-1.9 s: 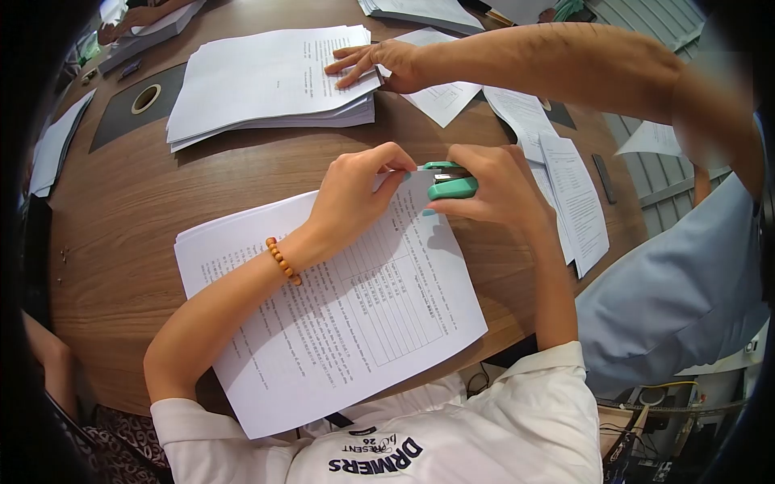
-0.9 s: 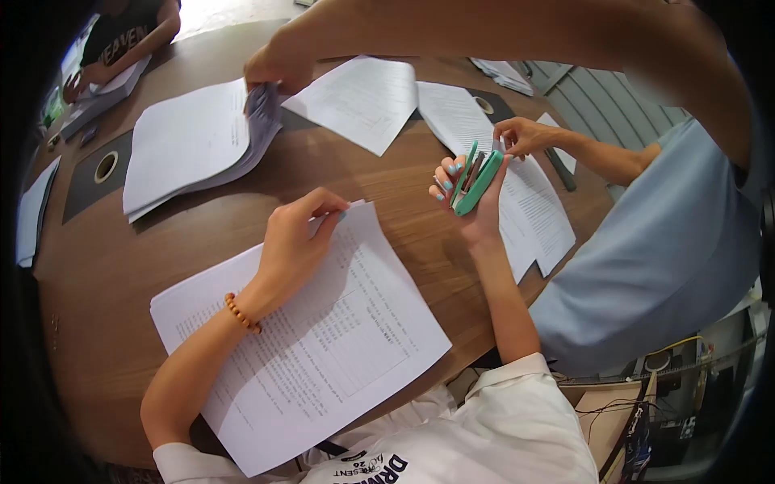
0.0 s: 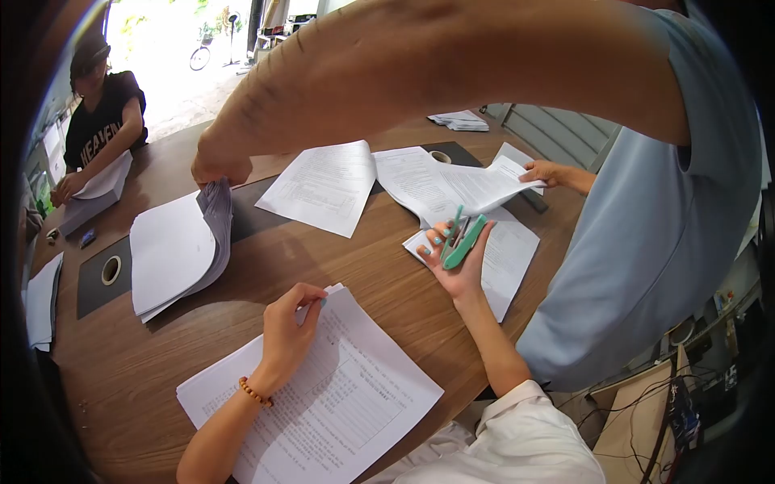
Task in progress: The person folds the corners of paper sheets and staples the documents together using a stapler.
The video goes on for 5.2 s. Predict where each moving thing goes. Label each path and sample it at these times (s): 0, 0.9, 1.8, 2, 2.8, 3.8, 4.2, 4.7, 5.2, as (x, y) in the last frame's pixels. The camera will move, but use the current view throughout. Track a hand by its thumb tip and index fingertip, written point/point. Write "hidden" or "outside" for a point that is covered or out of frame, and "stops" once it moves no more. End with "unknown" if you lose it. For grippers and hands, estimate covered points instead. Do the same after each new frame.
green stapler: (463, 241) (441, 256) (420, 257) (423, 253) (389, 268) (393, 274) stops
set of printed sheets: (317, 393) (302, 412) (300, 408) (296, 406) (304, 406) (306, 398) (308, 398) (314, 395) (314, 394)
right hand: (485, 215)/(454, 238) (466, 227)/(435, 241) (442, 229)/(404, 236) (437, 228)/(407, 237) (380, 279)/(386, 252) (387, 317)/(386, 294) (349, 309)/(344, 286) (350, 314)/(346, 286) (353, 318)/(352, 285)

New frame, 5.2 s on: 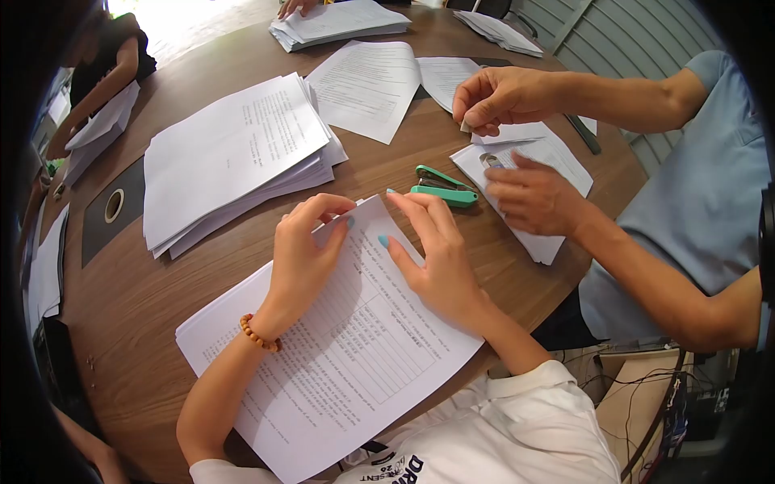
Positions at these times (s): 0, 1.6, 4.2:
set of printed sheets: (335, 335) (329, 318) (326, 318)
right hand: (391, 241)/(393, 198) (395, 351)/(418, 337) (394, 351)/(416, 337)

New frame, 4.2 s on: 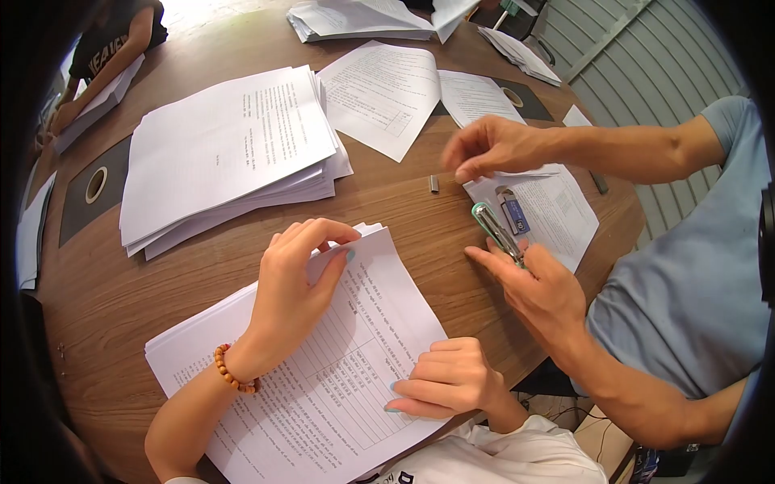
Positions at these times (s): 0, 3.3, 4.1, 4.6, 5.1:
green stapler: (498, 235) (498, 235) (487, 235) (477, 264) (425, 236)
right hand: (386, 399)/(411, 388) (388, 399)/(405, 386) (480, 251)/(506, 229) (463, 280)/(464, 236) (409, 275)/(402, 220)

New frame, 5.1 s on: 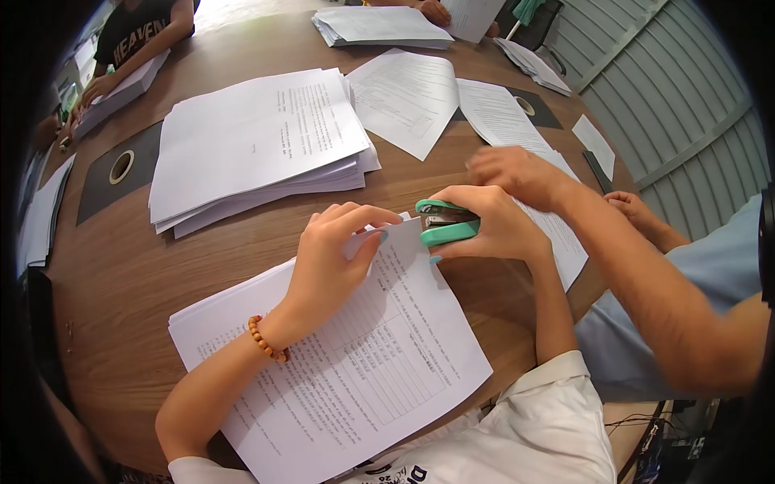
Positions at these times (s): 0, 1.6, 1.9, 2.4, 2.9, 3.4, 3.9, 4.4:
green stapler: (448, 224) (429, 226) (455, 213) (434, 186) (429, 188) (429, 187) (424, 194) (434, 197)
set of printed sheets: (339, 348) (338, 348) (339, 346) (344, 345) (157, 41) (249, 128) (262, 132) (255, 139)
left hand: (375, 239)/(393, 222) (375, 242)/(393, 227) (372, 239)/(389, 222) (360, 261)/(353, 240) unknown
right hand: (434, 258)/(428, 209) (421, 250)/(434, 220) (440, 239)/(439, 195) (415, 200)/(433, 172) (415, 201)/(434, 173) (417, 201)/(434, 172) (417, 200)/(430, 175) (435, 230)/(421, 211)

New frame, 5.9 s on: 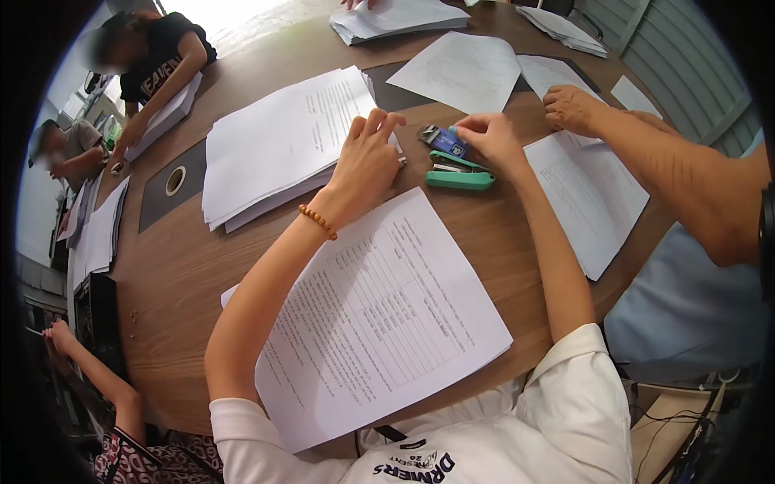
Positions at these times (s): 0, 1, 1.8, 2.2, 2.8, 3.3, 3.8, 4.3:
small blue staple box: (446, 142) (444, 145) (443, 145) (431, 142) (432, 147) (216, 241) (177, 230) (158, 211)
left hand: (396, 166)/(386, 165) (376, 129)/(379, 120) (234, 217)/(236, 205) (204, 213)/(208, 204) (159, 259)/(161, 250) (151, 272)/(151, 267) (169, 267)/(168, 264) (194, 252)/(165, 234)
right hand: (449, 138)/(456, 132) (455, 136)/(458, 130) (436, 132)/(438, 121) (424, 146)/(421, 125) (412, 141)/(404, 125) (199, 256)/(194, 239) (160, 237)/(153, 225) (172, 218)/(169, 207)

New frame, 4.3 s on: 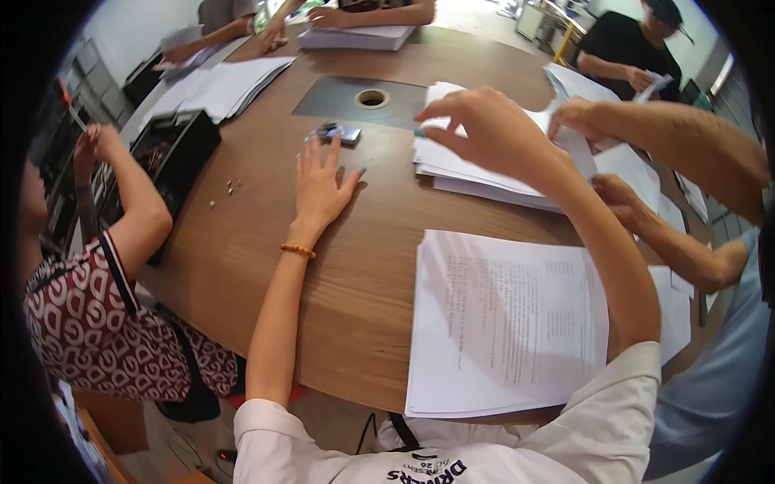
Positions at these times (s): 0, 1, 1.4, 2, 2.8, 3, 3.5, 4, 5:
green stapler: (610, 258) (619, 263) (616, 286) stops
left hand: (359, 171)/(339, 134) (366, 89)/(362, 65) (569, 269)/(574, 246) (580, 265)/(580, 251) (578, 270)/(585, 253) (578, 270)/(585, 254) (574, 269)/(585, 254) stops
right hand: (429, 134)/(422, 122) (624, 289)/(633, 271) (615, 302)/(630, 282) (605, 316)/(598, 295) (602, 287)/(592, 267) (597, 286)/(591, 265) stops

